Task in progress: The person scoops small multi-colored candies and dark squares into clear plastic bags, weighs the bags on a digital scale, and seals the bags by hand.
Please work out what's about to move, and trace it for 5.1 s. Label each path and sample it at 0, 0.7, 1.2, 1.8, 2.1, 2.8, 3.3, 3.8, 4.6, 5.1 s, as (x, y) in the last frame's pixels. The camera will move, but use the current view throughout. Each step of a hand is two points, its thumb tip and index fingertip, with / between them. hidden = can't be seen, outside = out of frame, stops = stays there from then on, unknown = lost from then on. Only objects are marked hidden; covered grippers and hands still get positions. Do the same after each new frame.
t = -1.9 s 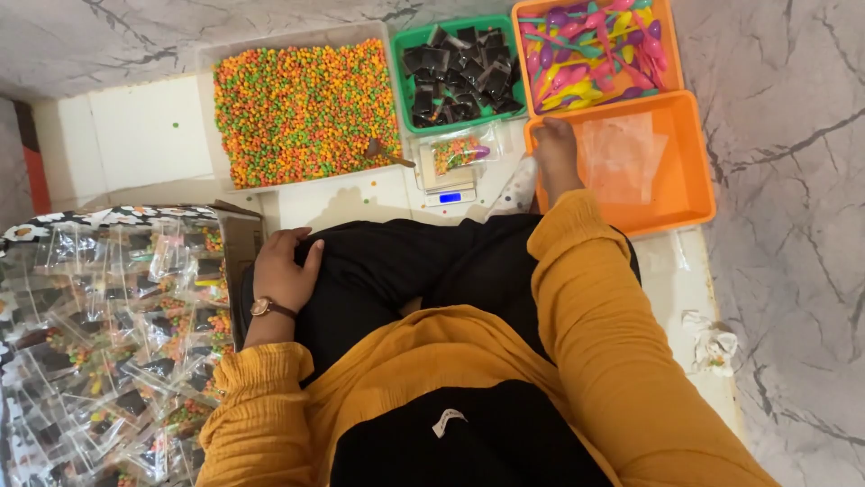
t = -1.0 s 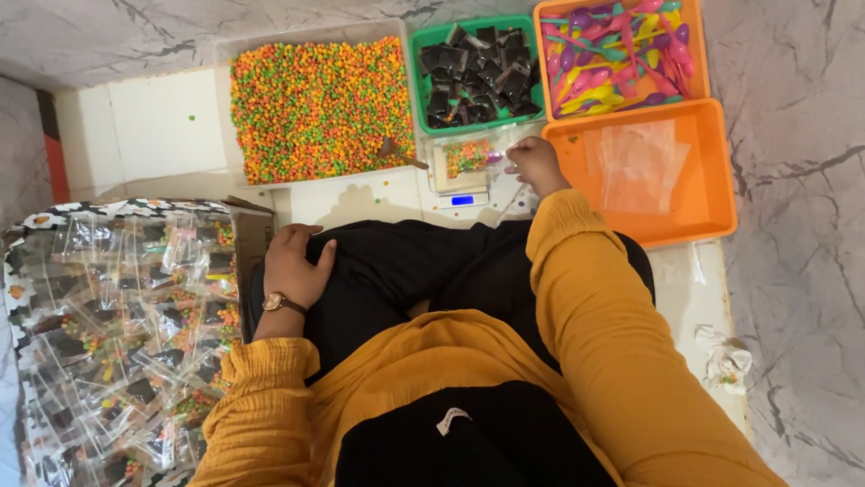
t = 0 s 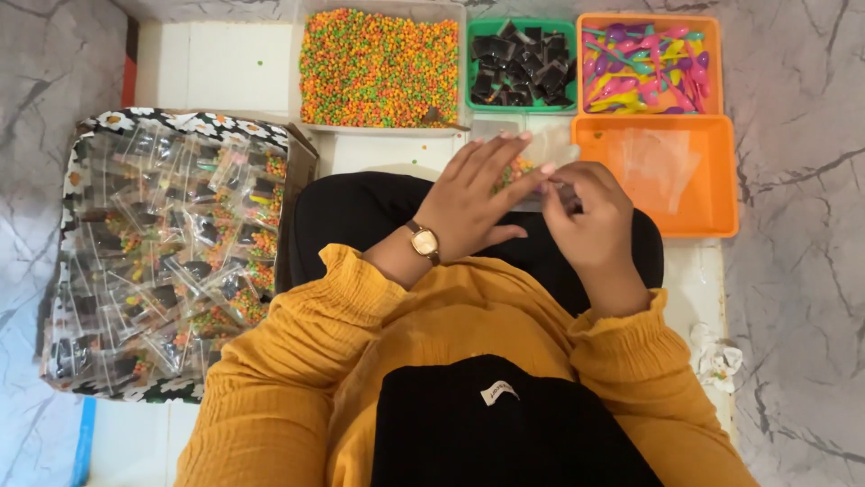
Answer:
clear bag with candies and purple spoon: (524, 176) (506, 221) (446, 159) (441, 152) (439, 146) (439, 147) (443, 141) (452, 155) (476, 212) (488, 227)
dark square packet: hidden hidden hidden hidden hidden (526, 55) (499, 61) (486, 118) (475, 217) (481, 234)
left hand: (528, 237)/(554, 167) (517, 246)/(512, 163) (461, 173)/(431, 122) (457, 161)/(425, 121) (451, 152)/(427, 119) (456, 155)/(426, 121) (460, 155)/(428, 117) (468, 171)/(446, 118) (499, 239)/(486, 177) (507, 245)/(480, 185)
right hand: (546, 181)/(551, 175) (536, 228)/(516, 211) (562, 149)/(558, 145) (515, 81)/(516, 81) (512, 79)/(511, 78) (539, 63)/(544, 58) (490, 69)/(489, 59) (498, 117)/(488, 106) (484, 208)/(478, 202) (516, 209)/(498, 192)

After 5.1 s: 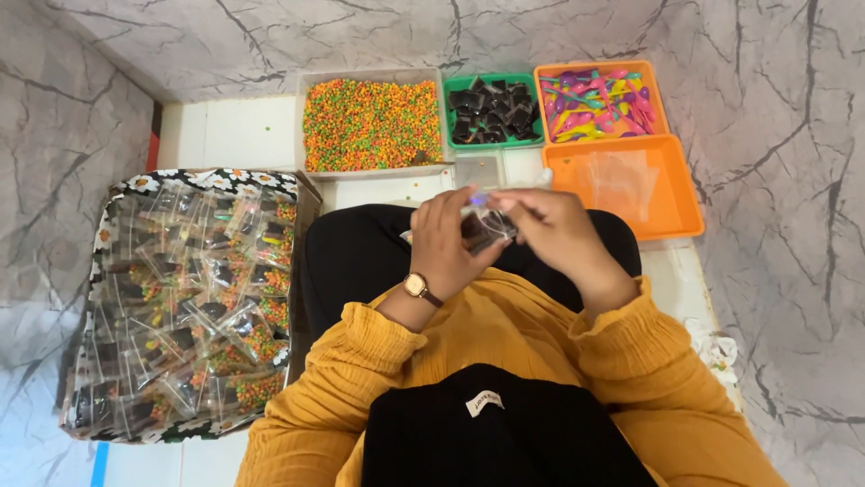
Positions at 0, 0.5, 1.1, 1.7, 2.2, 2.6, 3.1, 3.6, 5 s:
clear bag with candies and purple spoon: (485, 225) (499, 239) (488, 263) (485, 253) (489, 256) (487, 261) (495, 264) (504, 248) (401, 238)
dark square packet: (480, 231) (496, 231) (493, 251) (488, 243) (491, 245) (490, 249) (492, 254) hidden (386, 230)
left hand: (503, 241)/(474, 188) (499, 234)/(488, 206) (491, 236)/(492, 228) (479, 230)/(479, 222) (467, 232)/(465, 226) (475, 235)/(469, 219) (509, 285)/(503, 239) (496, 252)/(508, 228) (391, 247)/(379, 221)
right hand: (507, 206)/(490, 194) (513, 225)/(524, 207) (501, 237)/(499, 232) (519, 232)/(520, 226) (521, 235)/(523, 231) (516, 235)/(519, 230) (526, 221)/(520, 229) (510, 243)/(502, 224) (536, 211)/(534, 205)

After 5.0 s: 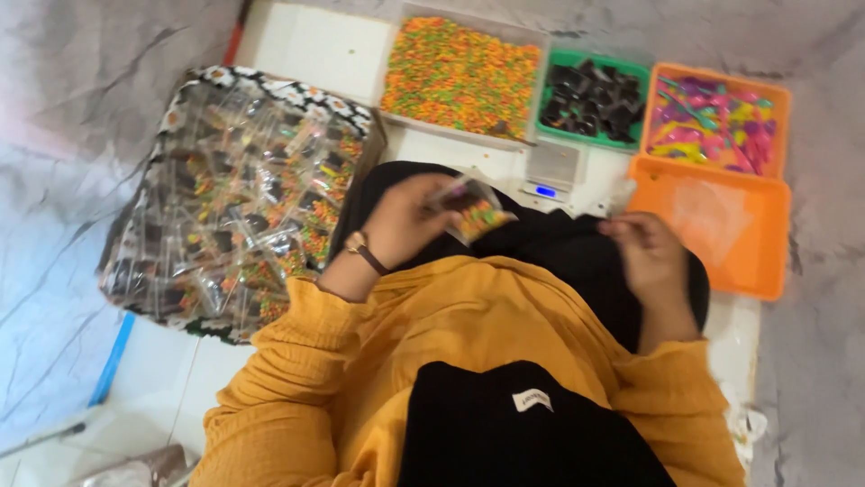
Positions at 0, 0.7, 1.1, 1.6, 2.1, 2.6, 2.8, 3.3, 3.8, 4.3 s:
clear bag with candies and purple spoon: (472, 210) (269, 257) (275, 253) (269, 249) hidden hidden hidden hidden hidden hidden
clear plastic zip bag: hidden hidden hidden hidden hidden hidden (703, 229) (699, 238) (739, 234) (567, 229)
left hand: (459, 217)/(456, 186) (265, 272)/(260, 270) (298, 292)/(305, 258) (290, 301)/(295, 265) (301, 273)/(295, 267) (365, 157)/(362, 145) (438, 161)/(437, 143) (459, 172)/(446, 156) (460, 172)/(448, 156) (541, 253)/(540, 161)
right hand: (619, 222)/(619, 216) (691, 197)/(682, 211) (695, 201)/(682, 210) (720, 205)/(694, 219) (797, 303)/(799, 318) (755, 281)/(744, 289) (700, 266)/(700, 266) (711, 255)/(737, 255) (736, 256)/(748, 256) (599, 255)/(607, 229)

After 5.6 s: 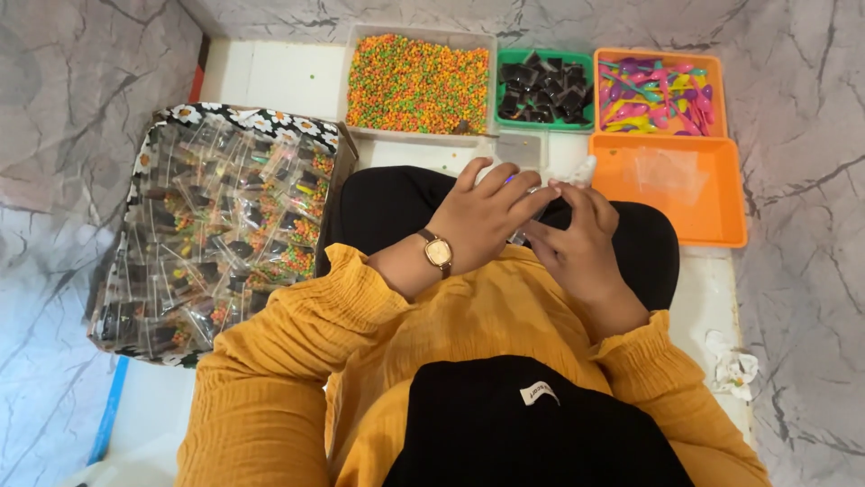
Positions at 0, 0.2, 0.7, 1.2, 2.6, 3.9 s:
clear plastic zip bag: (514, 189) (487, 146) (537, 224) (502, 238) (538, 188) (461, 143)
left hand: (519, 206)/(551, 187) (532, 198)/(558, 186) (527, 291)/(548, 181) (468, 242)/(473, 198) (548, 218)/(555, 170) (469, 157)/(452, 127)
right hand: (532, 228)/(523, 221) (545, 229)/(543, 215) (546, 238)/(528, 239) (538, 252)/(532, 251) (581, 215)/(566, 195) (635, 121)/(624, 128)

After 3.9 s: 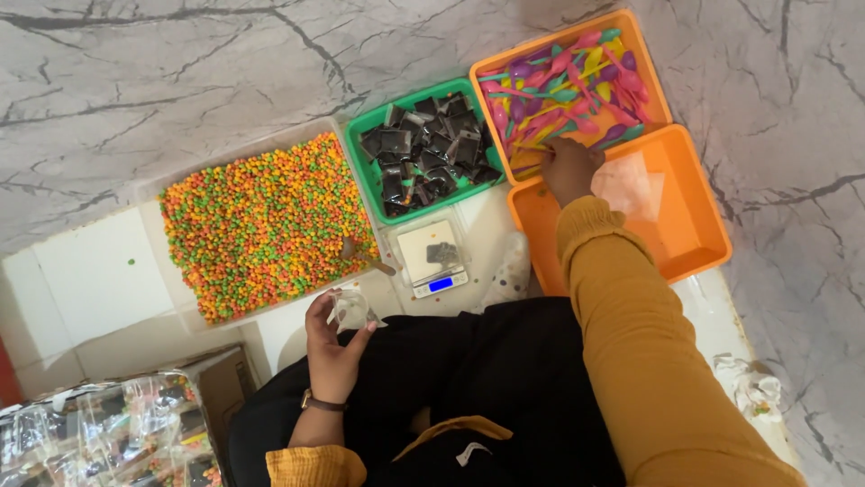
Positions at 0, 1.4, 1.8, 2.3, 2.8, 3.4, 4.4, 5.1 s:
clear plastic zip bag: (351, 308) (350, 310) (354, 314) (369, 334) (348, 320) (329, 325) hidden (355, 302)
small yellow plastic spoon: hidden (558, 159) (412, 293) (373, 331) (354, 321) (321, 319) hidden (353, 303)
metal spoon: (366, 257) (366, 257) (366, 257) (366, 257) (366, 257) (366, 250) (216, 268) (246, 267)
left hand: (368, 325)/(330, 297) (375, 326)/(328, 295) (370, 327)/(324, 301) (390, 342)/(350, 319) (374, 329)/(314, 304) (368, 333)/(295, 310) (377, 320)/(346, 298) (374, 321)/(339, 295)
right hand: (553, 149)/(543, 157) (567, 147)/(575, 141) (440, 291)/(436, 275) (392, 365)/(376, 351) (415, 302)/(403, 283) (371, 257)/(375, 240) (242, 253)/(240, 258) (264, 253)/(272, 255)

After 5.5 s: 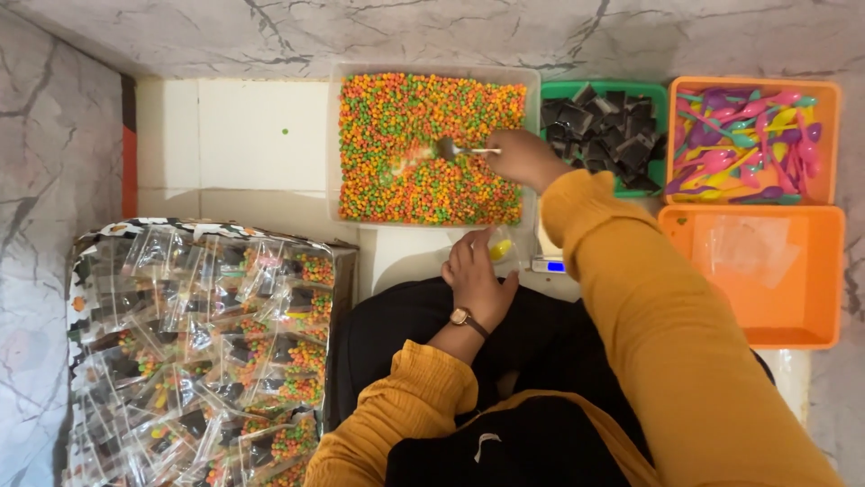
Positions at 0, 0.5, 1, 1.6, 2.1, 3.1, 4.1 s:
clear plastic zip bag: (497, 250) (495, 252) (501, 253) (468, 207) (471, 202) (477, 206) (453, 188)
small yellow plastic spoon: (500, 249) (498, 249) (504, 251) (473, 203) (473, 200) (475, 211) (454, 182)
metal spoon: (464, 149) (486, 123) (524, 165) (546, 195) (523, 206) (537, 199) (523, 211)
left hand: (513, 274)/(492, 232) (512, 273)/(491, 232) (520, 272)/(491, 226) (481, 224)/(457, 180) (487, 221)/(460, 172) (486, 228)/(472, 187) (474, 199)/(431, 163)
right hand: (486, 156)/(487, 153) (515, 152)/(503, 144) (557, 197)/(551, 179) (571, 202)/(565, 193) (554, 205)/(544, 202) (575, 194)/(564, 193) (549, 212)/(540, 209)

